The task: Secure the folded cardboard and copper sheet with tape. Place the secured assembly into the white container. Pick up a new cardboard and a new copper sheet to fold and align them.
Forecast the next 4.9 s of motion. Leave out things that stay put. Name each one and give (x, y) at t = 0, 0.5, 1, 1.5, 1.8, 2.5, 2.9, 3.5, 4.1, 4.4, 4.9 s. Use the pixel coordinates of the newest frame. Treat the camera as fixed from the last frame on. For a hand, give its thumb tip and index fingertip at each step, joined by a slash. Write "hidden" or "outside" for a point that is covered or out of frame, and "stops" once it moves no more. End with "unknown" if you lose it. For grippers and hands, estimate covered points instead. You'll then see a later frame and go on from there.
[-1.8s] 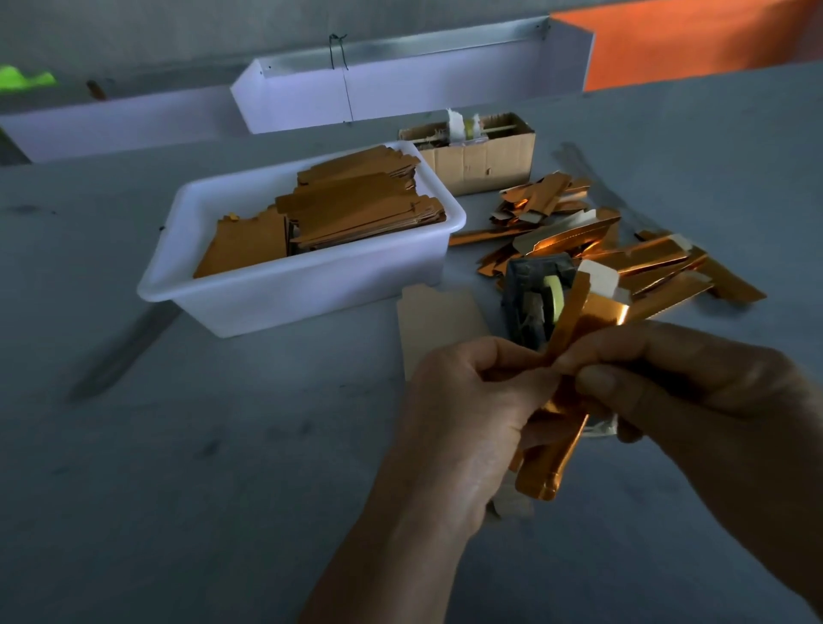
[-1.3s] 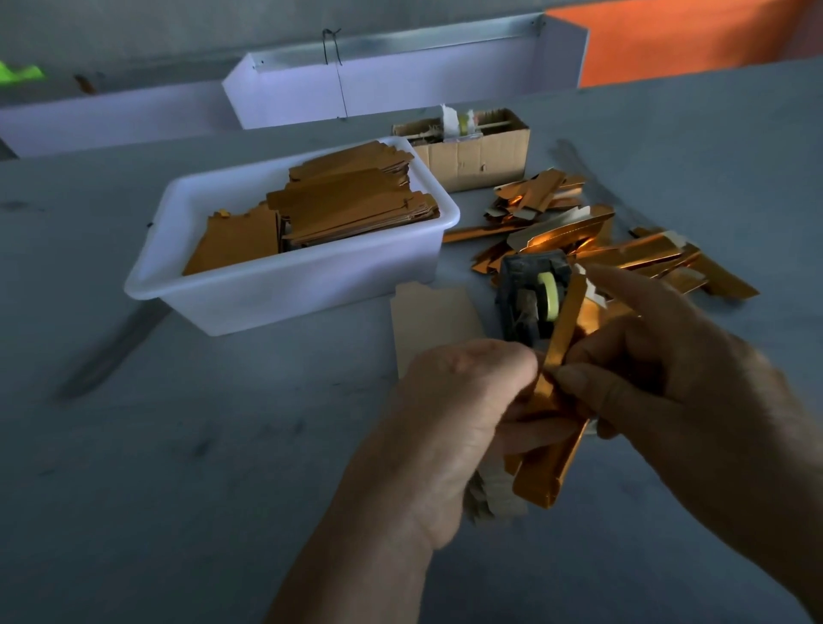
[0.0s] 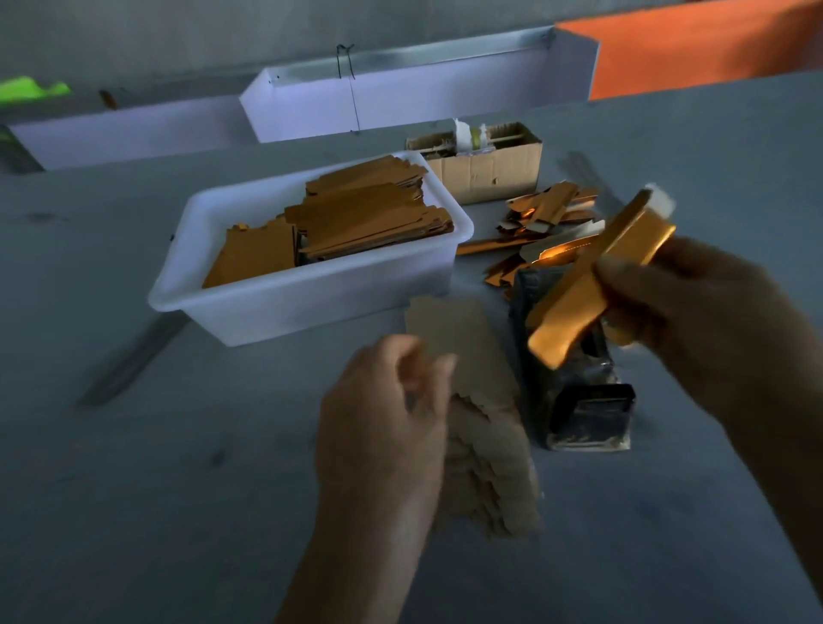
copper foil cardboard sheet: (598, 277) (621, 273) (581, 246) stops
copper foil cardboard sheet: (460, 345) (460, 345) (452, 336) (443, 337) (465, 318) (446, 399) (436, 367) (421, 381) (407, 376) (435, 403) (480, 420)
left hand: (463, 347)/(439, 344) (425, 400)/(411, 405) (427, 311)/(409, 367) (410, 345)/(403, 362) (429, 353)/(426, 356) (461, 347)/(475, 345) (448, 364)/(452, 339) (453, 361)/(442, 345) (461, 349)/(480, 377) (477, 384)/(499, 378) (479, 391)/(487, 371)
right hand: (602, 266)/(594, 264) (636, 265)/(677, 257) (595, 293)/(584, 265) (568, 323)/(552, 288) (514, 353)/(501, 315) (476, 343)/(476, 310) (489, 337)/(486, 343) (459, 387)/(466, 364) (433, 423)/(444, 361) (477, 401)/(490, 337) (503, 388)/(477, 360)

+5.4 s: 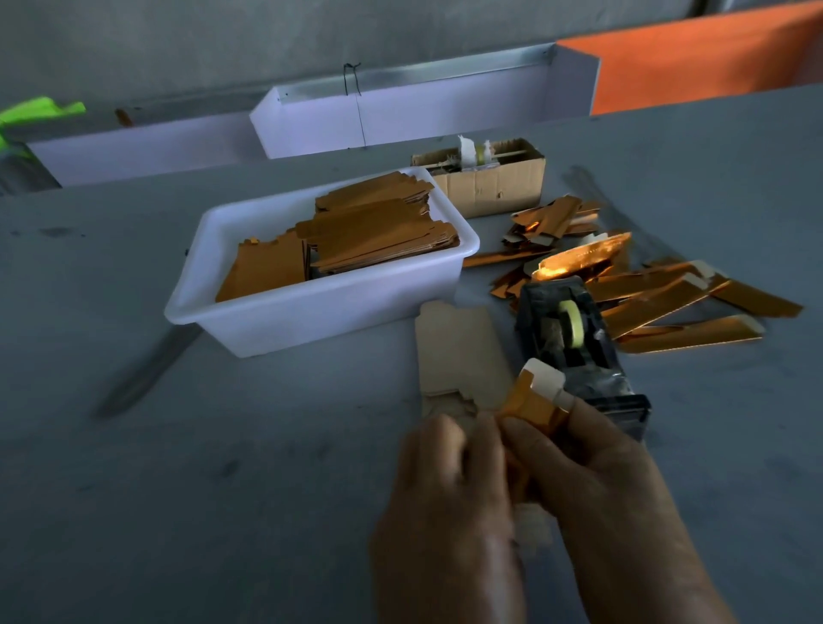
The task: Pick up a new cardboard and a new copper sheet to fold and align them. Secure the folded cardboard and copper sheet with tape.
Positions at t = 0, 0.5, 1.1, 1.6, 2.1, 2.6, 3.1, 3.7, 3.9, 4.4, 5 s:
copper foil cardboard sheet: (525, 431) (490, 460) (579, 429) (597, 430) (606, 423) (617, 425) (612, 417) (612, 423) (605, 425) (604, 382) (583, 342)
left hand: (494, 493)/(499, 457) (474, 442)/(480, 450) (559, 412)/(564, 424) (576, 411)/(587, 428) (586, 404)/(591, 417) (603, 396)/(609, 405) (601, 390)/(603, 399) (610, 408)/(619, 418) (626, 406)/(615, 420) (578, 392)/(599, 409) (558, 356)/(572, 373)
right hand: (492, 423)/(489, 420) (617, 357)/(629, 369) (601, 386)/(596, 397) (637, 378)/(608, 398) (608, 424)/(619, 432) (617, 424)/(622, 431) (705, 476)/(648, 448) (622, 443)/(610, 296) (603, 423)/(609, 308) (572, 418)/(591, 313) (602, 409)/(558, 345)

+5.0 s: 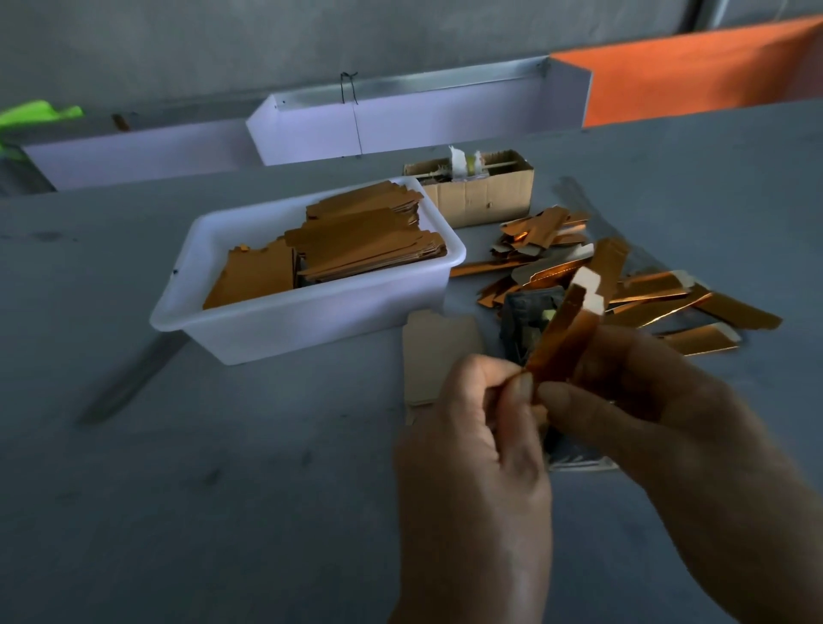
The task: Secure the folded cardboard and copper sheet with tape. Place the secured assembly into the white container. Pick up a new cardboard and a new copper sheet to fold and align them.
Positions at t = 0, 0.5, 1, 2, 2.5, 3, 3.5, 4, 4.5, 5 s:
copper foil cardboard sheet: (556, 354) (569, 354) (528, 330) (534, 310) (595, 282) (614, 282) stops
copper foil cardboard sheet: (438, 354) (438, 354) (438, 354) (438, 354) (438, 354) (450, 363) (429, 356) (438, 367) (467, 366) (468, 401)
left hand: (533, 367)/(546, 384) (528, 387)/(471, 327) (493, 363)/(477, 355) (466, 364)/(457, 388) (433, 382)/(400, 395) (416, 373)/(410, 391) (407, 367)/(406, 382) (402, 383)/(429, 380) (431, 387)/(431, 391) (429, 369)/(445, 366)
right hand: (568, 421)/(533, 357) (546, 403)/(512, 364) (495, 396)/(476, 350) (531, 307)/(514, 302) (618, 287)/(617, 237) (554, 364)/(536, 335) (550, 374)/(531, 345) (518, 391)/(475, 360) (516, 397)/(486, 390) (508, 377)/(546, 300)

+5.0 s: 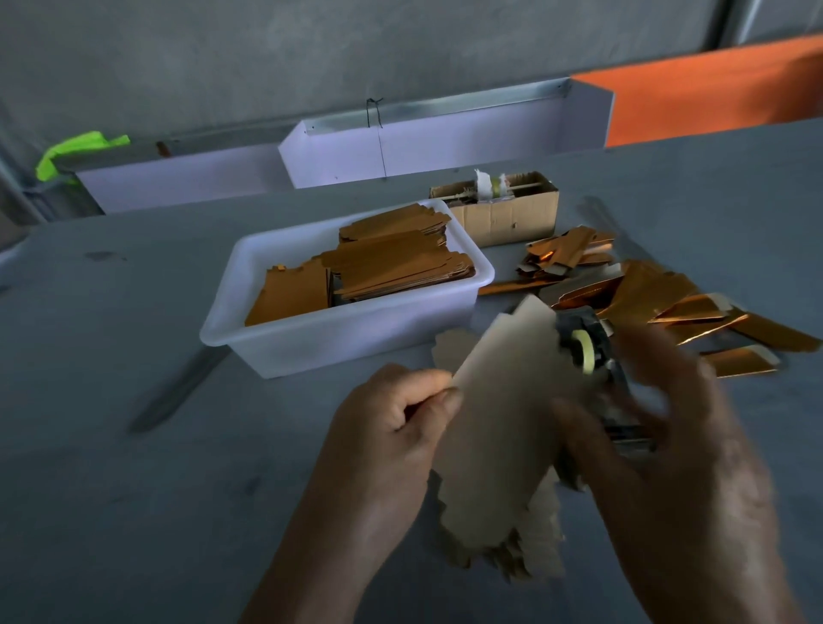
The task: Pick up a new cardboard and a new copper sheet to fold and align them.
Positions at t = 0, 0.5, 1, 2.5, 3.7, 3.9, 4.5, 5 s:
copper foil cardboard sheet: (504, 418) (479, 401) (460, 434) (490, 442) (522, 432) (518, 442) (529, 504) (589, 473)
left hand: (465, 387)/(479, 384) (461, 390)/(457, 358) (483, 406)/(472, 380) (513, 438)/(525, 402) unknown
right hand: (542, 396)/(579, 322) (514, 371)/(513, 376) (501, 422)/(496, 403) (517, 424)/(482, 397) (519, 426)/(493, 413) (529, 428)/(494, 426) (668, 389)/(650, 393) (614, 414)/(608, 422)

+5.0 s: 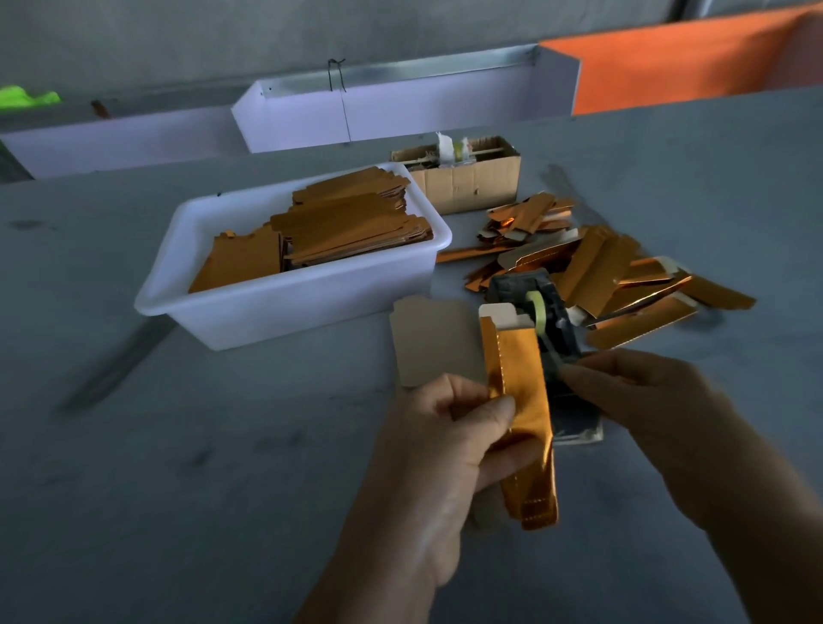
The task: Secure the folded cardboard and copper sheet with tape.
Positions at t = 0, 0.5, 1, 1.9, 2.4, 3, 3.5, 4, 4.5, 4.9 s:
copper foil cardboard sheet: (519, 414) (546, 392) (554, 387) (569, 393) (547, 394) (535, 394) (513, 382) (515, 387) (614, 290) (620, 276)
left hand: (517, 404)/(516, 410) (541, 381)/(546, 378) (546, 370)/(546, 372) (561, 386)/(576, 373) (545, 379)/(563, 376) (527, 371)/(546, 384) (497, 374)/(511, 381) (494, 380)/(478, 342) (422, 392)/(391, 403) (436, 396)/(406, 401)
right hand: (562, 370)/(557, 377) (590, 364)/(562, 383) (570, 400)/(568, 413) (636, 427)/(592, 402) (535, 391)/(545, 275) (523, 384)/(536, 302) (494, 368)/(541, 325) (492, 365)/(499, 338) (628, 257)/(624, 270) (583, 291)/(575, 259)

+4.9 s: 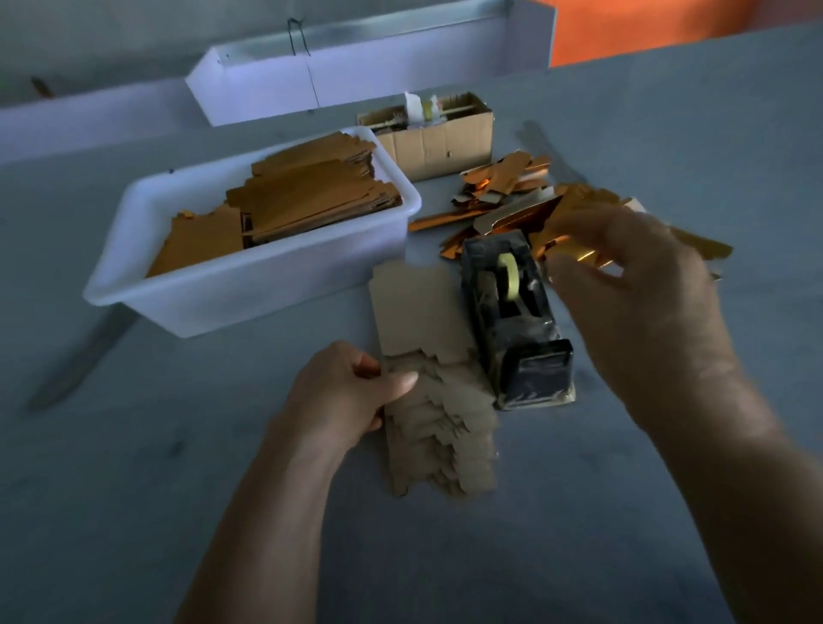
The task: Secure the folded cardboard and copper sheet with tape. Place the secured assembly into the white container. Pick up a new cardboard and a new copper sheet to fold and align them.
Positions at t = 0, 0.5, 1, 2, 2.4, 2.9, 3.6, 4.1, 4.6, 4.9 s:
copper foil cardboard sheet: (419, 310) (417, 310) (373, 306) (443, 353) (454, 347) (407, 409) (387, 364) (387, 373) (385, 357) (397, 371)
left hand: (413, 368)/(383, 375) (410, 317)/(384, 352) (337, 294)/(348, 294) (404, 340)/(402, 314) (428, 330)/(433, 321) (422, 330)/(432, 330) (409, 345)/(416, 328) (413, 357)/(420, 344) (425, 361)/(435, 368) (411, 350)/(432, 345)
right hand: (554, 248)/(545, 214) (465, 301)/(446, 285) (474, 292)/(457, 272) (478, 352)/(442, 323) (494, 352)/(457, 318) (443, 332)/(409, 290) (441, 352)/(433, 341) (430, 391)/(423, 334) (384, 425)/(396, 339) (418, 377)/(433, 277)

